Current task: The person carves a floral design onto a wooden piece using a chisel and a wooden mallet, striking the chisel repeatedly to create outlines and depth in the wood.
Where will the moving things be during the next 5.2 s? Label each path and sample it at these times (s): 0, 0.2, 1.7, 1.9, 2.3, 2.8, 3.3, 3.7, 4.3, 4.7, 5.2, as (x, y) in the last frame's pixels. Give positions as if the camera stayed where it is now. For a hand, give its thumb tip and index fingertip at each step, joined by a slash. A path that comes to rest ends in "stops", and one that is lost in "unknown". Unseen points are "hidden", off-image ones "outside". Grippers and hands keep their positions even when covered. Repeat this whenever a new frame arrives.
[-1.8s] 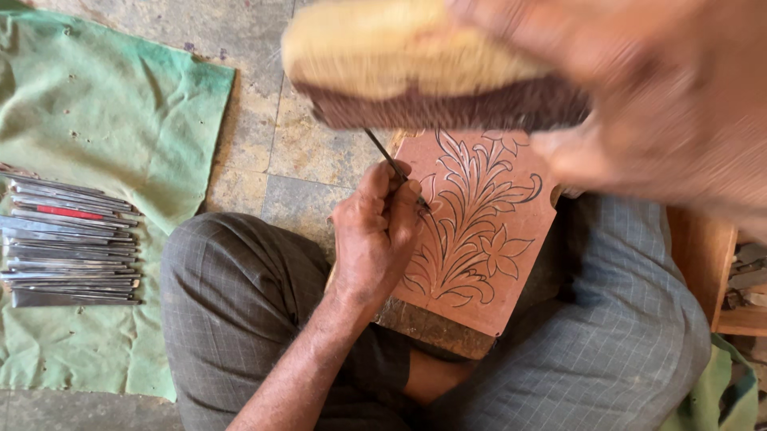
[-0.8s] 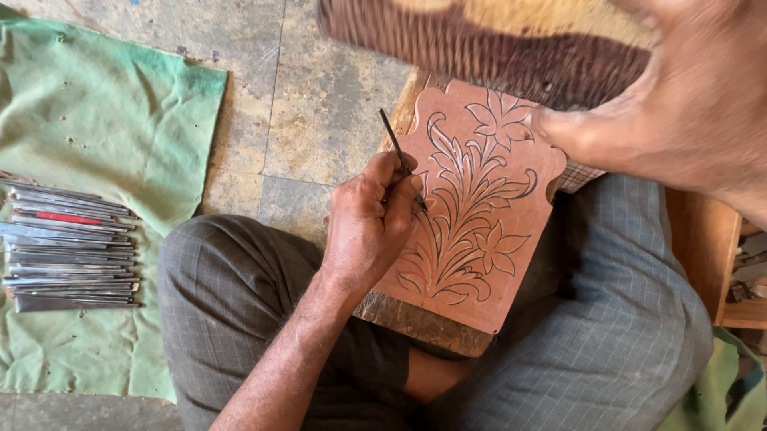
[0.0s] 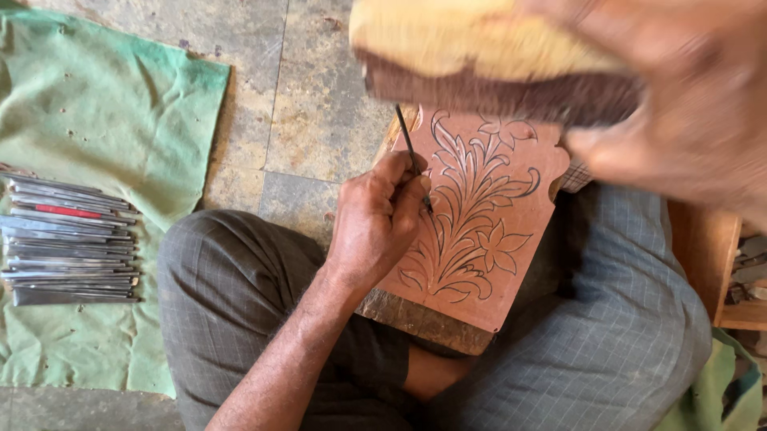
thin metal chisel: (413, 159) (414, 161) (428, 163) (428, 164) (431, 169) (435, 169) (438, 171) (440, 173) (443, 175) (447, 179) (450, 181)
two-tone wooden mallet: (501, 57) (505, 58) (530, 86) (534, 88) (541, 92) (625, 64) (571, 81) (618, 71) (584, 89) (621, 88) (598, 97)
left hand: (419, 178)/(421, 168) (420, 180)/(419, 170) (431, 185)/(430, 176) (430, 186)/(431, 178) (432, 189)/(434, 178) (434, 192)/(436, 178) (437, 196)/(440, 181) (439, 199)/(441, 186) (444, 202)/(440, 193) (446, 205)/(441, 197) (446, 205)/(446, 199)
right hand: (547, 120)/(532, 15) (545, 120)/(534, 10) (570, 143)/(571, 25) unknown

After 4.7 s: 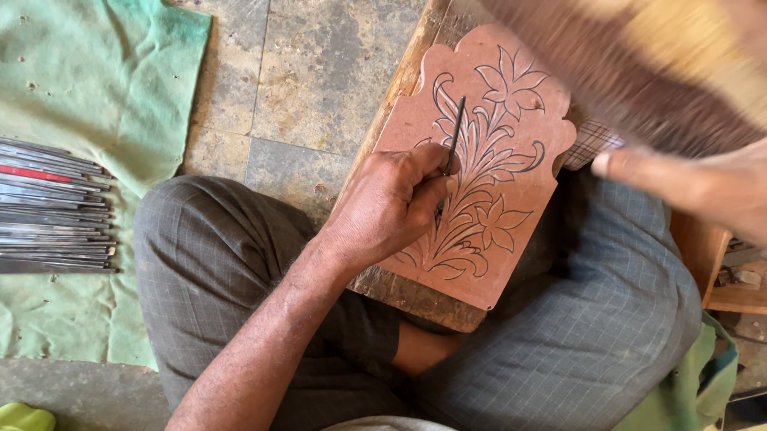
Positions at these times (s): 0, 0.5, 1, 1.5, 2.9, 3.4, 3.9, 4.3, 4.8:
thin metal chisel: (452, 153) (455, 156) (458, 164) (465, 166) (503, 302) (411, 215) (404, 169) (402, 169) (416, 173)
two-tone wooden mallet: (647, 57) (625, 66) (599, 100) (647, 82) (682, 358) (682, 353) (676, 348) (687, 341) (709, 155)
left hand: (450, 182)/(444, 173) (449, 182)/(449, 175) (445, 185)/(452, 177) (455, 191)/(461, 181) (475, 340)/(476, 330) (441, 239)/(434, 231) (429, 170)/(414, 169) (428, 169)/(416, 168) (435, 174)/(427, 180)
right hand: (606, 160)/(620, 79) (604, 167)/(624, 51) (608, 178)/(633, 62) (605, 182)/(633, 67) (709, 318)/(705, 304) (705, 318)/(706, 295) (681, 306)/(694, 302) (706, 316)/(704, 288) (650, 257)/(741, 182)

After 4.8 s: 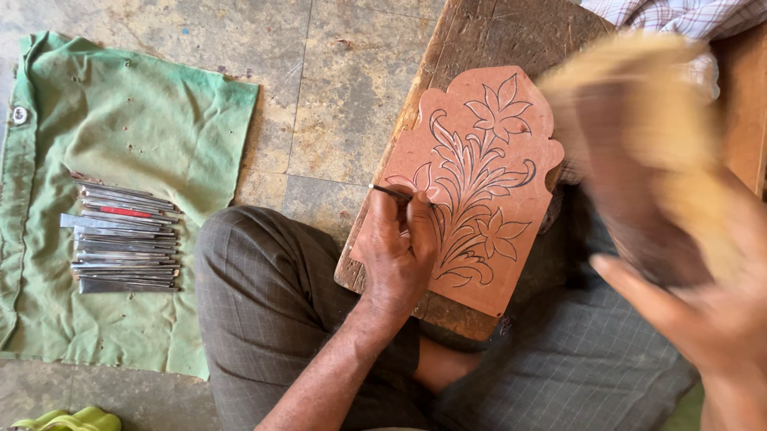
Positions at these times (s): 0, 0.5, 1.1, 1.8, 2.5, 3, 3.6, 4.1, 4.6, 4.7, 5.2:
thin metal chisel: (404, 196) (404, 194) (404, 183) (417, 178) (424, 171) (429, 172) (436, 174) (441, 172) (448, 174) (450, 173) (454, 176)
two-tone wooden mallet: (653, 162) (384, 111) (405, 89) (445, 88) (481, 65) (494, 89) (516, 90) (539, 89) (563, 88) (606, 77) (576, 103)
left hand: (420, 196)/(413, 201) (420, 195)/(413, 199) (419, 191)/(411, 193) (426, 187)/(415, 184) (433, 186)/(425, 186) (438, 192)/(428, 185) (439, 190)/(436, 186) (448, 195)/(439, 189) (452, 198)/(444, 189) stops
right hand: (619, 258)/(686, 182) (461, 182)/(410, 84) (471, 177)/(433, 56) (497, 159)/(475, 52) (529, 137)/(505, 39) (562, 135)/(529, 40) (578, 141)/(550, 42) unknown

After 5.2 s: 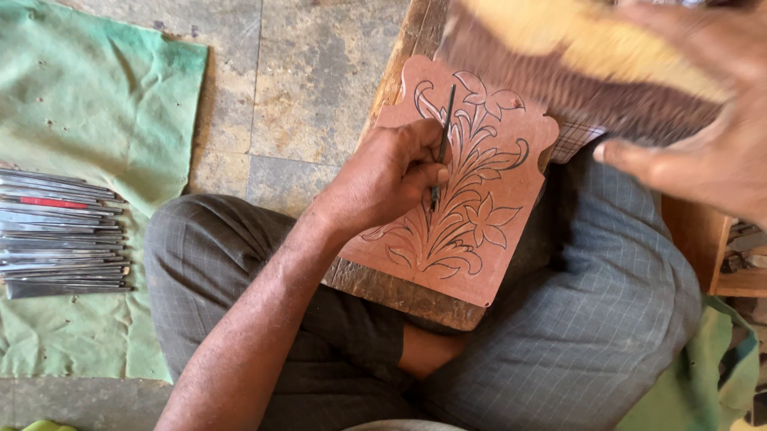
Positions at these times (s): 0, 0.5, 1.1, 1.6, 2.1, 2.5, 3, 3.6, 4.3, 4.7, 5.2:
thin metal chisel: (443, 146) (448, 151) (454, 157) (458, 161) (403, 165) (447, 327) (375, 248) (401, 228) (398, 232) (395, 225) hidden
two-tone wooden mallet: (585, 66) (607, 71) (604, 89) (643, 82) (693, 138) (716, 324) (700, 327) (680, 315) (675, 308) (702, 220) (415, 246)
left hand: (444, 173)/(437, 162) (448, 177)/(439, 168) (452, 183)/(441, 171) (456, 187)/(448, 176) (416, 189)/(409, 180) (441, 336)/(433, 328) (402, 259)/(394, 251) (416, 203)/(408, 225) (410, 202)/(403, 227) (409, 200)/(403, 218) (414, 217)/(401, 209)
right hand: (597, 143)/(617, 18) (605, 151)/(626, 51) (595, 179)/(636, 59) (605, 180)/(643, 68) (657, 256)/(707, 171) (755, 321)/(715, 290) (727, 320)/(694, 295) (699, 302)/(677, 288) (705, 307)/(673, 281) (640, 304)/(695, 257) (446, 228)/(368, 241)

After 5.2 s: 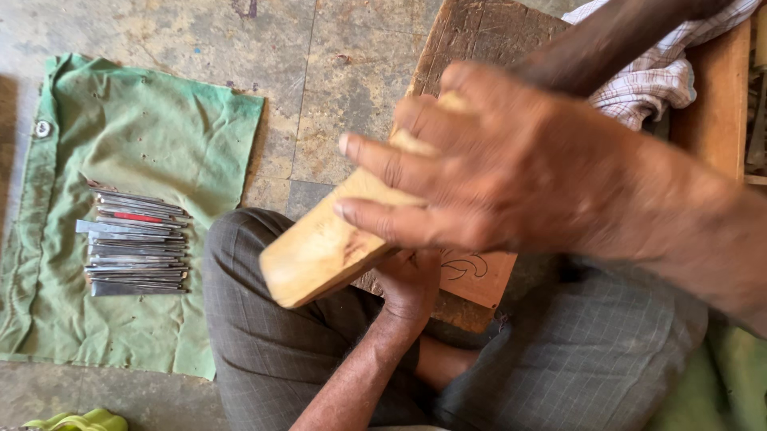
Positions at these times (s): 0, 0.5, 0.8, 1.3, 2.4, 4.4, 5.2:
thin metal chisel: hidden hidden hidden (397, 227) (405, 185) (439, 161) (451, 164)
two-tone wooden mallet: (378, 210) (365, 195) (363, 182) (355, 154) (382, 94) (538, 63) (558, 80)
left hand: (426, 237)/(415, 231) (427, 227)/(417, 218) (424, 226)/(419, 218) (410, 206)/(406, 203) (424, 190)/(413, 195) (448, 180)/(439, 176) (456, 187)/(447, 177)
right hand: (400, 199)/(345, 203) (389, 197)/(336, 189) (395, 169)/(339, 164) (394, 148)/(357, 122) (455, 147)/(404, 55) (574, 122)/(559, 34) (583, 147)/(570, 41)

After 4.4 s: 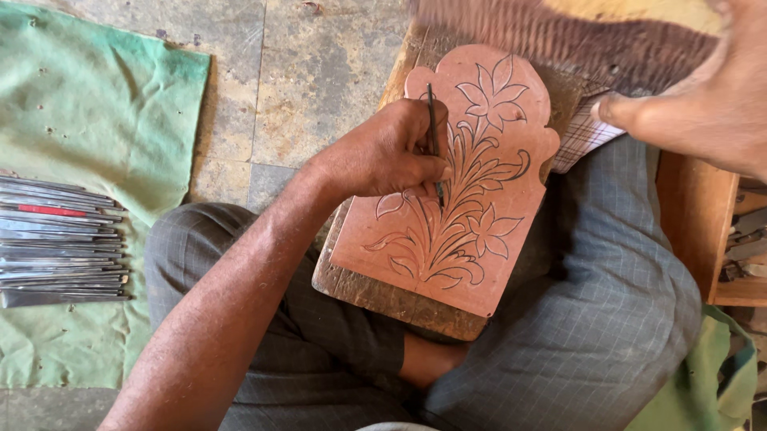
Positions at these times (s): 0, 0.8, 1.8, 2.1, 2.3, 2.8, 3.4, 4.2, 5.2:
thin metal chisel: (435, 146) (449, 150) (458, 301) (450, 314) (455, 325) (403, 266) (427, 331) (465, 381) (344, 273)
two-tone wooden mallet: (575, 34) (597, 59) (692, 333) (673, 343) (671, 340) (649, 336) (664, 343) (680, 326) (680, 330)
left hand: (444, 170)/(434, 165) (454, 178)/(444, 165) (463, 319)/(454, 300) (457, 332)/(446, 323) (469, 335)/(455, 329) (409, 285)/(392, 263) (420, 351)/(404, 340) (461, 398)/(447, 376) (354, 269)/(344, 262)
right hand: (607, 113)/outside (612, 143)/(624, 10) (717, 328)/(683, 309) (692, 320)/(678, 308) (686, 320)/(679, 303) (662, 311)/(658, 297) (684, 321)/(657, 306) (725, 352)/(668, 313) (693, 325)/(669, 310)

